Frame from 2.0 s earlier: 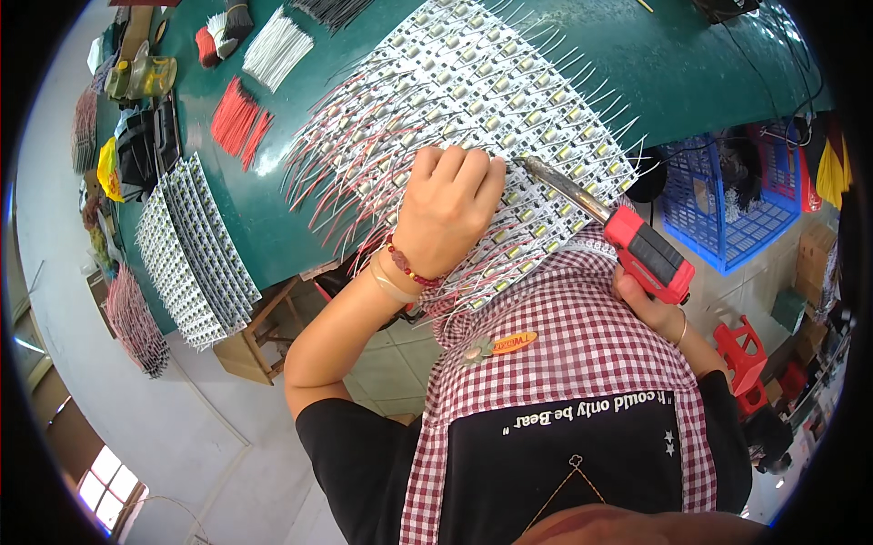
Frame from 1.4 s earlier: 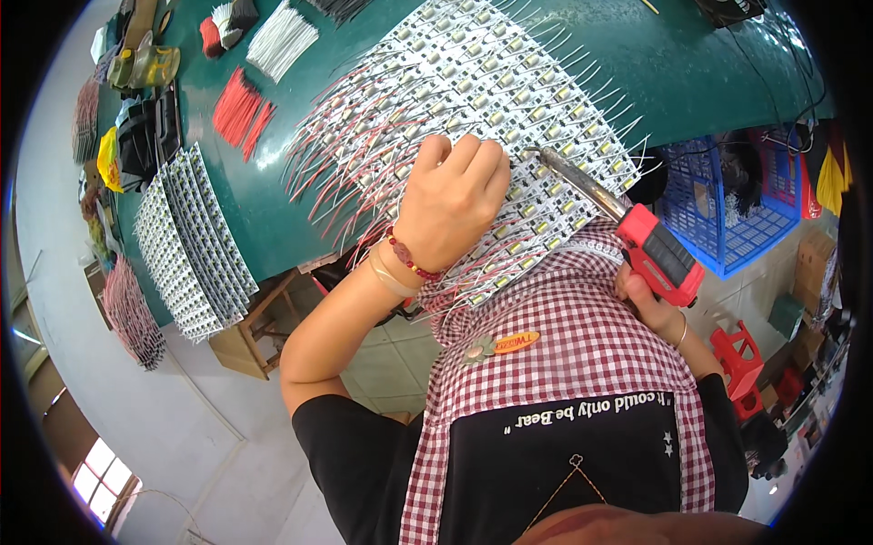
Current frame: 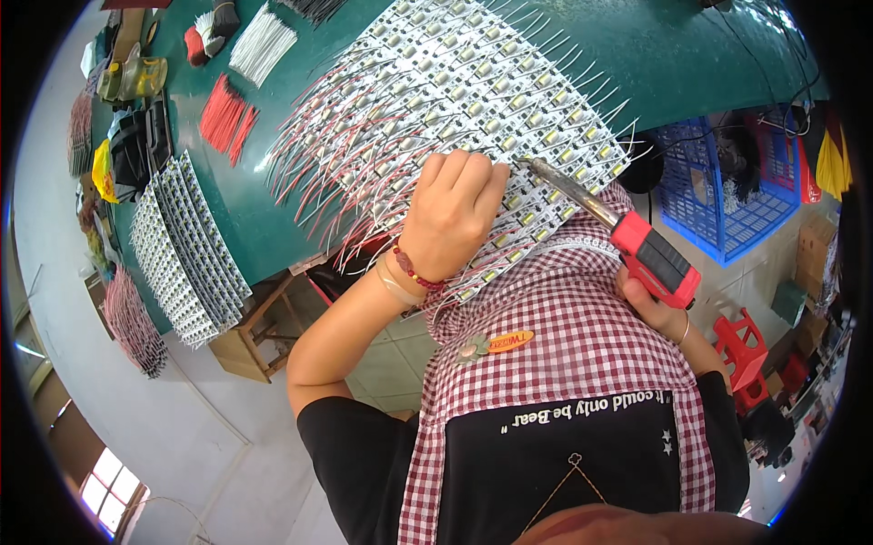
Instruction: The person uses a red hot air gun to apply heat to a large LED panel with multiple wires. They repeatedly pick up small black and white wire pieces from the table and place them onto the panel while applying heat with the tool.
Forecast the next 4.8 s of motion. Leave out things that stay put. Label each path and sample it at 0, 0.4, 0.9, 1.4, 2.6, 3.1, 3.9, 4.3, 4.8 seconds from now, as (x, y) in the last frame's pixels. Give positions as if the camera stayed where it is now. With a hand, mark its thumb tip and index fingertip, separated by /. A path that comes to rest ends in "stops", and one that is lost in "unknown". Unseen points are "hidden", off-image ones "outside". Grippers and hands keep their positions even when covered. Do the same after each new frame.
red soldering gun: (649, 253) (659, 252) (662, 260) (654, 266) (653, 259) (663, 249) (672, 259) (664, 262) (661, 265)
left hand: (483, 191)/(503, 168) (483, 187)/(503, 168) (493, 202)/(513, 182) (496, 202)/(515, 179) (496, 192)/(510, 172) (496, 187)/(509, 165) (509, 211)/(525, 192) (504, 202)/(517, 187) (506, 204)/(518, 185)
right hand: (617, 291)/(620, 280) (621, 287)/(620, 279) (627, 294)/(628, 288) (623, 297)/(628, 289) (624, 292)/(626, 284) (627, 283)/(626, 282) (643, 290)/(640, 293) (633, 293)/(635, 290) (630, 298)/(633, 290)

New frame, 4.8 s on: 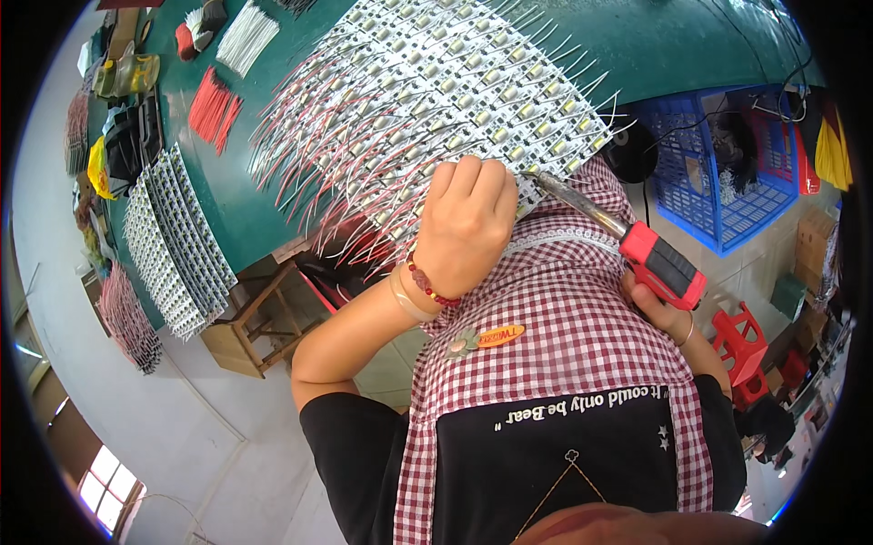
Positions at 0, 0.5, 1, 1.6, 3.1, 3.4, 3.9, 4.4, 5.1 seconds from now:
red soldering gun: (657, 260) (661, 256) (653, 261) (657, 260) (651, 256) (660, 259) (661, 255) (671, 245) (695, 228)
left hand: (496, 196)/(509, 176) (492, 196)/(503, 174) (492, 192)/(502, 170) (495, 193)/(494, 189) (495, 194)/(496, 180) (493, 193)/(506, 168) (493, 190)/(502, 166) (445, 199)/(462, 178) (509, 221)/(512, 219)
right hand: (625, 295)/(628, 286) (626, 290)/(629, 285) (622, 290)/(626, 282) (623, 291)/(628, 286) (621, 288)/(626, 278) (624, 292)/(628, 284) (624, 288)/(628, 283) (641, 275)/(634, 280) (672, 267)/(655, 224)

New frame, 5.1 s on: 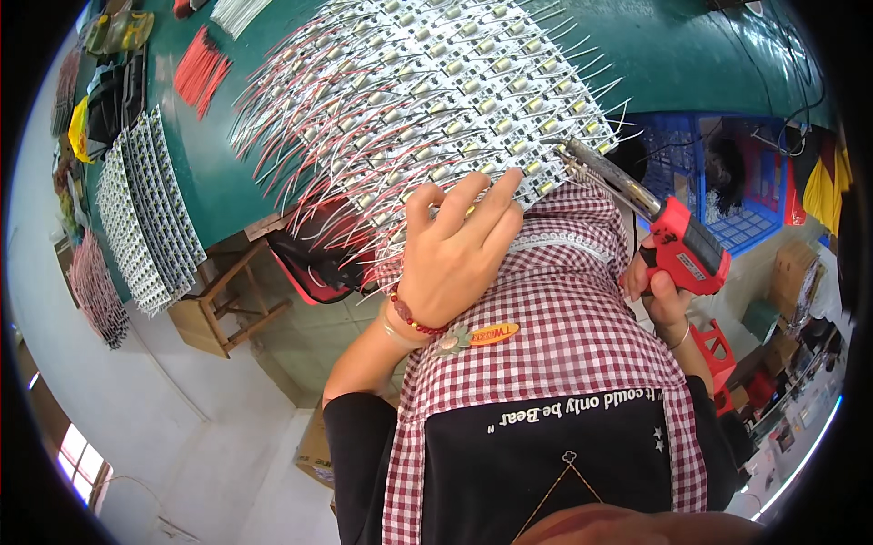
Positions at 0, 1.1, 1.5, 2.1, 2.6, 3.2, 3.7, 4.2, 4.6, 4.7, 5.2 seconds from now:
red soldering gun: (682, 244) (669, 256) (667, 259) (675, 245) (684, 235) (656, 262) (647, 275) (650, 276) (658, 274) (673, 263) (727, 168)
left hand: (498, 217)/(502, 215) (491, 218)/(504, 208) (490, 216)/(506, 205) (497, 252)/(510, 246) (495, 209)/(511, 203) (487, 190)/(505, 179) (491, 189)/(511, 176) unknown
right hand: (657, 280)/(642, 236) (642, 290)/(625, 250) (643, 288)/(622, 281) (650, 278)/(633, 234) (657, 270)/(639, 221) (621, 291)/(616, 291) (610, 304)/(615, 300) (610, 304)/(615, 300) (616, 300)/(618, 296) (636, 290)/(628, 260) (718, 193)/(685, 159)

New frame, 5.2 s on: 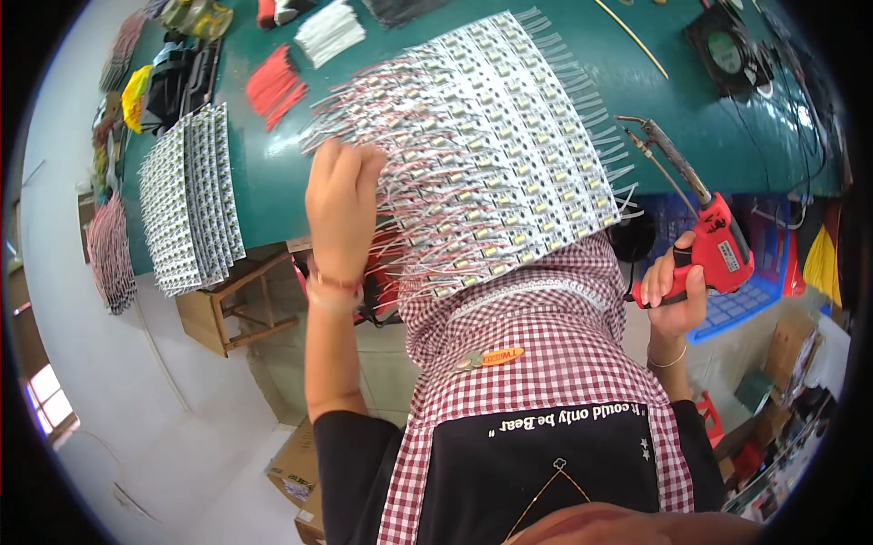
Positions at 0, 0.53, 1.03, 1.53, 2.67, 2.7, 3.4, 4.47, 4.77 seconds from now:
red soldering gun: (715, 245) (733, 195) (739, 153) hidden (742, 132) (743, 130) outside (653, 37) (660, 50)
small bunch of white wires: hidden hidden hidden (320, 37) (350, 21) (352, 22) (506, 79) hidden hidden
left hand: (377, 155)/(376, 152) (380, 27)/(369, 20) (344, 48)/(338, 46) (322, 34)/(322, 33) (344, 5)/(357, 1) (346, 7)/(360, 3) (496, 72)/(510, 83) (333, 48)/(328, 49) (334, 48)/(330, 48)
right hand: (704, 267)/(680, 238) (722, 217)/(693, 188) (728, 176)/(697, 148) unknown

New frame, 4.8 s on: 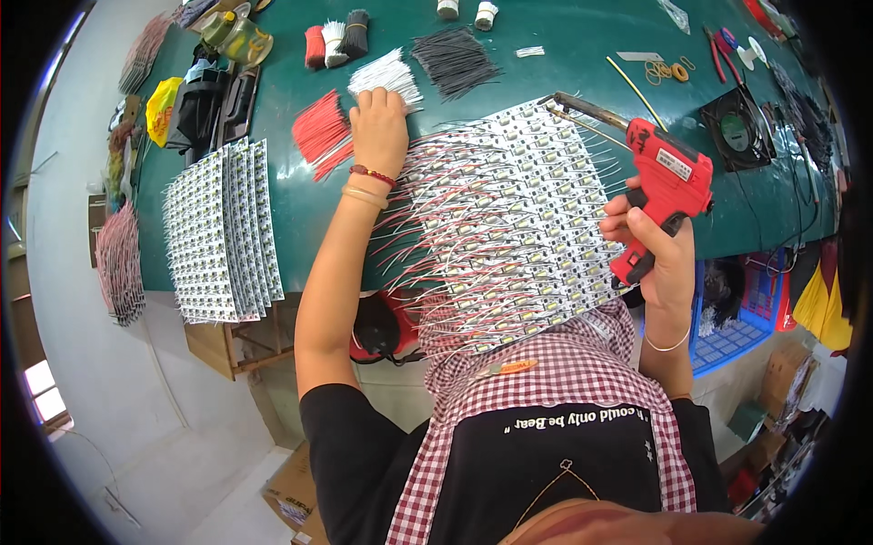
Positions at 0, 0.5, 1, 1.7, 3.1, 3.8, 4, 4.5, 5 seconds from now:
red soldering gun: (668, 172) (678, 180) (682, 174) (678, 179) (636, 167) (636, 168) (635, 170) (649, 180) (654, 207)
small bunch of white wires: hidden (405, 111) (415, 103) (382, 102) (586, 220) (588, 226) (589, 227) (594, 231) (597, 229)
left hand: (402, 107)/(398, 107) (404, 111)/(404, 108) (406, 81)/(422, 83) (372, 79)/(384, 81) (576, 220)/(580, 229) (574, 229)/(572, 228) (575, 230)/(573, 231) (585, 230)/(584, 229) (580, 231)/(583, 224)
right hand: (636, 210)/(632, 181) (647, 216)/(643, 187) (649, 212)/(645, 181) (648, 215)/(644, 184) (607, 207)/(602, 200) (611, 212)/(600, 187) (611, 214)/(600, 188) (618, 221)/(615, 198) (613, 240)/(618, 223)

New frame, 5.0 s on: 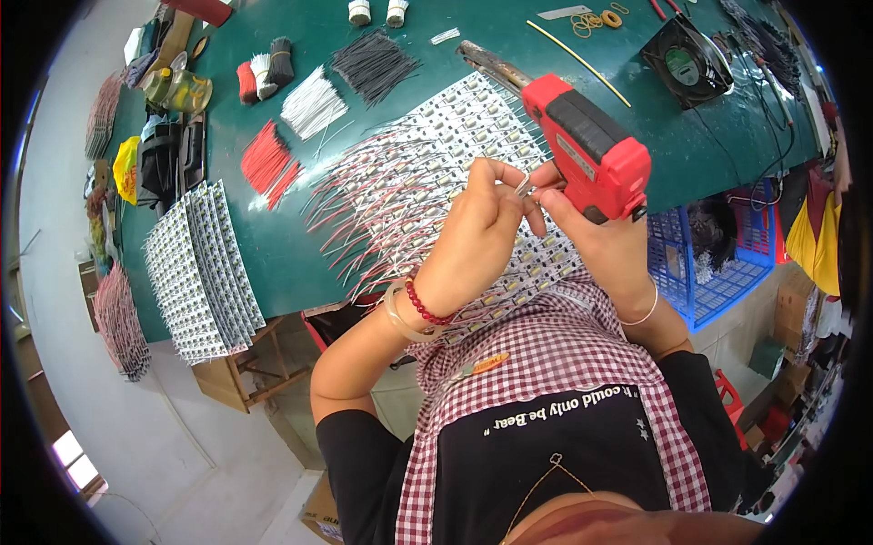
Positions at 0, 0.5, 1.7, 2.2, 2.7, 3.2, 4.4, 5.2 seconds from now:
red soldering gun: (584, 143) (573, 142) (562, 134) (554, 145) (564, 151) (556, 148) (569, 135) (542, 123)
small bunch of white wires: (527, 187) (526, 193) (522, 190) (521, 193) (523, 203) (520, 197) (518, 199) (419, 127)
left hand: (512, 194)/(516, 186) (522, 200)/(524, 192) (519, 193)/(518, 192) (515, 196)/(513, 196) (516, 206)/(516, 198) (507, 205)/(508, 194) (498, 209)/(504, 196) (399, 143)/(415, 126)
right hand: (544, 193)/(545, 173) (535, 194)/(546, 169) (532, 196)/(538, 175) (529, 199)/(539, 173) (531, 204)/(540, 189) (527, 202)/(533, 184) (533, 198)/(535, 180) (526, 163)/(536, 165)

